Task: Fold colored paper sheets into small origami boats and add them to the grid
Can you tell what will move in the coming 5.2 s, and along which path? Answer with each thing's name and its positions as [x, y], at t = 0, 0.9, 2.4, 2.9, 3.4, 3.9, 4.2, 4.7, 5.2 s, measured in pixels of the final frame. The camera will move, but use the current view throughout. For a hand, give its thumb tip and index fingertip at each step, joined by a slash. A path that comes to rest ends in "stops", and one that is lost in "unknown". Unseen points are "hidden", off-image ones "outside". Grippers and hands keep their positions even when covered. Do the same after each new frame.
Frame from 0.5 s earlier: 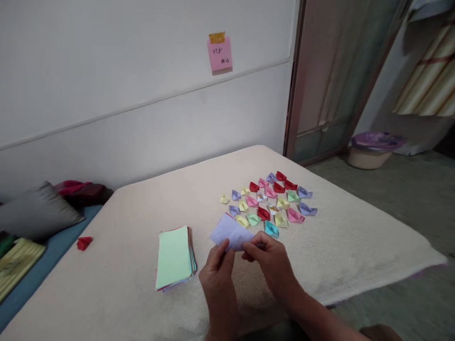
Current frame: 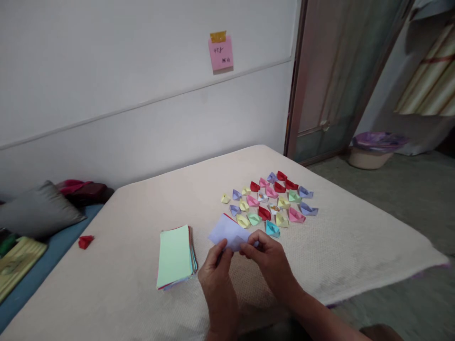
folded lavender and red paper: [230, 233] [233, 236] [231, 235] [227, 238] [217, 237] [218, 237] [219, 237] [223, 237] [226, 237]
left hand: [228, 246]/[226, 239] [234, 249]/[230, 248] [231, 247]/[215, 236] [230, 248]/[229, 247] [221, 247]/[214, 251] [222, 247]/[215, 251] [223, 247]/[215, 251] [226, 246]/[224, 246] [233, 249]/[235, 247]
right hand: [241, 243]/[250, 251] [242, 247]/[249, 242] [245, 242]/[249, 227] [245, 239]/[246, 230] [249, 234]/[247, 226] [247, 240]/[245, 232] [246, 243]/[241, 237] [244, 244]/[244, 225] [245, 251]/[238, 234]

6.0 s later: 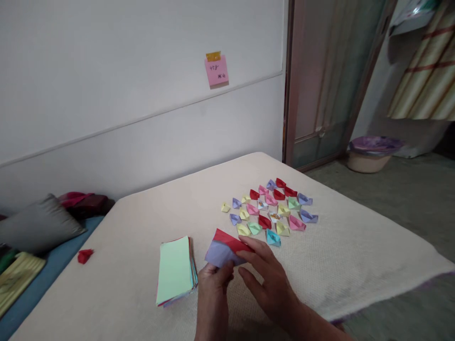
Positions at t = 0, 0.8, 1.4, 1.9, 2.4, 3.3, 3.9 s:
folded lavender and red paper: [225, 249] [221, 249] [224, 249] [227, 249] [224, 249] [223, 264] [226, 262]
left hand: [232, 259]/[233, 255] [226, 258]/[225, 258] [229, 259]/[227, 256] [231, 260]/[229, 258] [227, 258]/[225, 260] [222, 273]/[224, 265] [225, 268]/[227, 260]
right hand: [244, 267]/[237, 254] [246, 266]/[236, 255] [245, 263]/[240, 249] [245, 260]/[241, 254] [244, 259]/[241, 259] [240, 286]/[233, 283] [237, 287]/[234, 289]

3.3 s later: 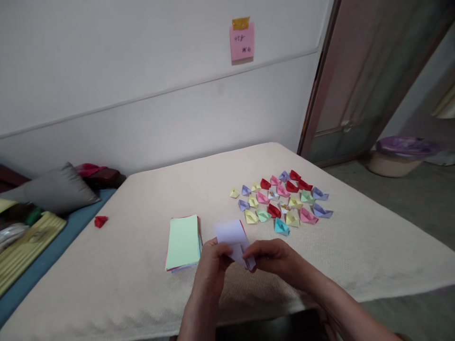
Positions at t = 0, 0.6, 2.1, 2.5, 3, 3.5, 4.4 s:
folded lavender and red paper: [235, 242] [238, 240] [233, 231] [224, 225] [225, 225] stops
left hand: [233, 250]/[235, 243] [236, 246]/[239, 239] [234, 239]/[235, 234] [225, 233]/[225, 230] [226, 233]/[225, 231] [227, 234]/[226, 230] [234, 236]/[231, 234]
right hand: [251, 263]/[245, 259] [248, 264]/[245, 265] [251, 258]/[244, 244] [254, 252]/[246, 234] [251, 251]/[246, 234] [252, 251]/[245, 235] [251, 255]/[236, 234]

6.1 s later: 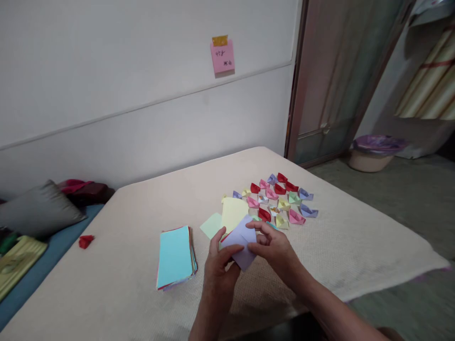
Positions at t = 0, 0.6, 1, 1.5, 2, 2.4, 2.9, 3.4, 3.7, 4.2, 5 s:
folded lavender and red paper: [240, 242] [236, 241] [235, 241] [234, 241] [235, 236] [229, 237] [219, 238] [231, 251] [233, 248] [233, 245] [236, 235]
left hand: [241, 263]/[244, 249] [235, 253]/[236, 260] [232, 254]/[232, 260] [231, 255]/[232, 259] [227, 255]/[209, 231] [232, 250]/[222, 233] [218, 246]/[195, 229] [227, 262]/[216, 230] [231, 257]/[215, 229] [233, 257]/[214, 229] [228, 248]/[225, 248]
right hand: [249, 244]/[248, 228] [245, 254]/[239, 233] [245, 255]/[237, 235] [246, 254]/[238, 235] [248, 242]/[246, 224] [249, 240]/[242, 229] [243, 254]/[234, 242] [243, 270]/[235, 259] [240, 268]/[238, 263] [241, 265]/[239, 262] [247, 254]/[235, 245]

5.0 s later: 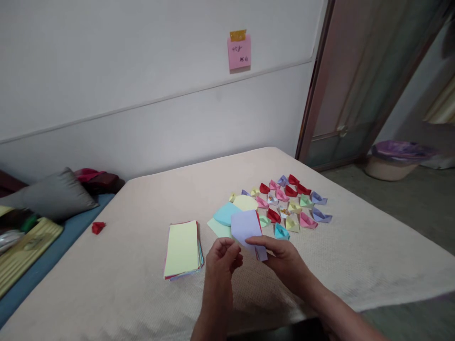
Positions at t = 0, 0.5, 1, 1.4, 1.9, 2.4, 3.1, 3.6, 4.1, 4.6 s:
folded lavender and red paper: [247, 232] [229, 232] [246, 240] [249, 237] [246, 245] [241, 233] [249, 232] stops
left hand: [238, 244]/[235, 244] [226, 240]/[227, 246] [233, 248]/[236, 240] [241, 252]/[243, 238] [240, 254]/[235, 238] [236, 250]/[240, 246] [245, 252]/[246, 252] [241, 248]/[243, 252] [240, 243]/[242, 247] [239, 243]/[235, 236]
right hand: [258, 252]/[246, 242] [260, 251]/[247, 241] [257, 249]/[254, 233] [263, 254]/[250, 252] [262, 251]/[255, 251] [259, 249]/[255, 228] [256, 250]/[253, 244] [256, 250]/[255, 248] [255, 245]/[258, 251] [256, 247]/[261, 253]

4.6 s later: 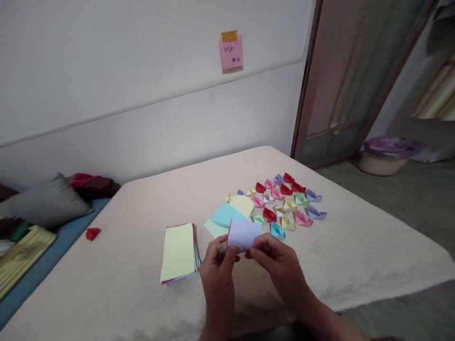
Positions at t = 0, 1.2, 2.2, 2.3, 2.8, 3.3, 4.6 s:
folded lavender and red paper: [244, 235] [242, 236] [246, 253] [247, 259] [241, 259] [242, 252] [248, 254]
left hand: [233, 245]/[229, 238] [234, 247]/[229, 242] [233, 255]/[232, 251] [229, 256]/[231, 252] [222, 242]/[216, 230] [241, 254]/[239, 257] [242, 252]/[244, 254]
right hand: [249, 248]/[255, 255] [246, 249]/[261, 246] [249, 251]/[247, 248] [253, 248]/[249, 248] [247, 250]/[246, 245] [251, 244]/[250, 236] [254, 240]/[252, 238]

